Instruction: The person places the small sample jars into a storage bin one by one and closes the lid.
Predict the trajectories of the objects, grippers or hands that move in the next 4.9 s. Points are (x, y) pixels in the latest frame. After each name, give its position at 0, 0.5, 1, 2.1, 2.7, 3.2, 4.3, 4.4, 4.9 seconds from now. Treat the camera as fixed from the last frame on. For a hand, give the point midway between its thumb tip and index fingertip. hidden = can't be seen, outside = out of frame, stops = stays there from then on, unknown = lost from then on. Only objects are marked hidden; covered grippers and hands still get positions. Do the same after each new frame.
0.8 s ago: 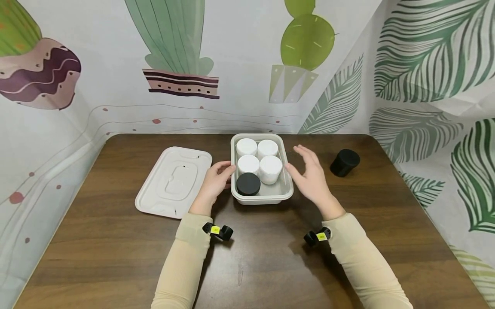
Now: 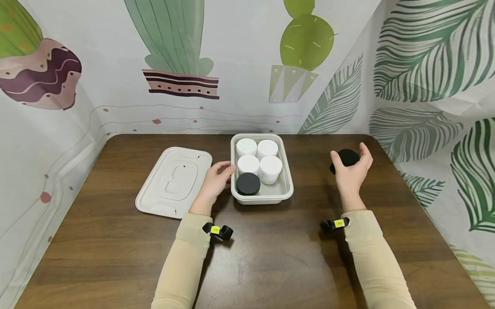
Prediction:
black sample jar: (346, 160) (345, 161) (346, 161) (327, 156) (306, 160) (287, 170) (271, 180) stops
right hand: (350, 147) (356, 151) (351, 156) (330, 151) (310, 155) (291, 166) (271, 178) (270, 178) (272, 182)

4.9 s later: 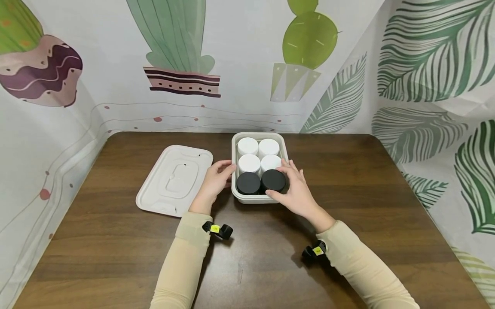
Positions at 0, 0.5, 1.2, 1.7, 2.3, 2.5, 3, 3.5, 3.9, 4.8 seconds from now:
white plastic bin lid: (176, 180) (176, 180) (176, 180) (176, 180) (176, 181) (176, 181) (177, 181) (178, 175) (181, 165) (203, 158)
left hand: (235, 163) (235, 163) (211, 160) (171, 158) (156, 168) (154, 169) (150, 174) (148, 173) (149, 164) (196, 156)
right hand: (273, 181) (273, 183) (263, 161) (233, 151) (204, 167) (201, 173) (202, 176) (204, 171) (206, 166) (196, 152)

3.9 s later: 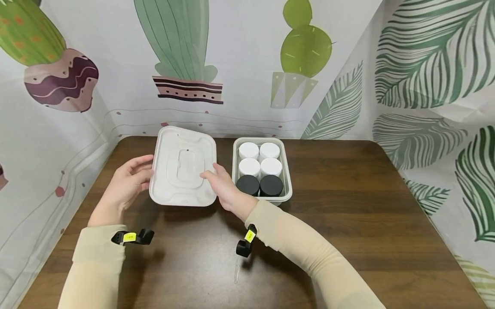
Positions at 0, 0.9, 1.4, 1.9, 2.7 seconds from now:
white plastic bin lid: (184, 167) (204, 159) (213, 161) (231, 163) (262, 162)
left hand: (154, 164) (198, 158) (206, 158) (204, 161) (234, 155)
right hand: (208, 168) (197, 154) (222, 151) (254, 146) (288, 149)

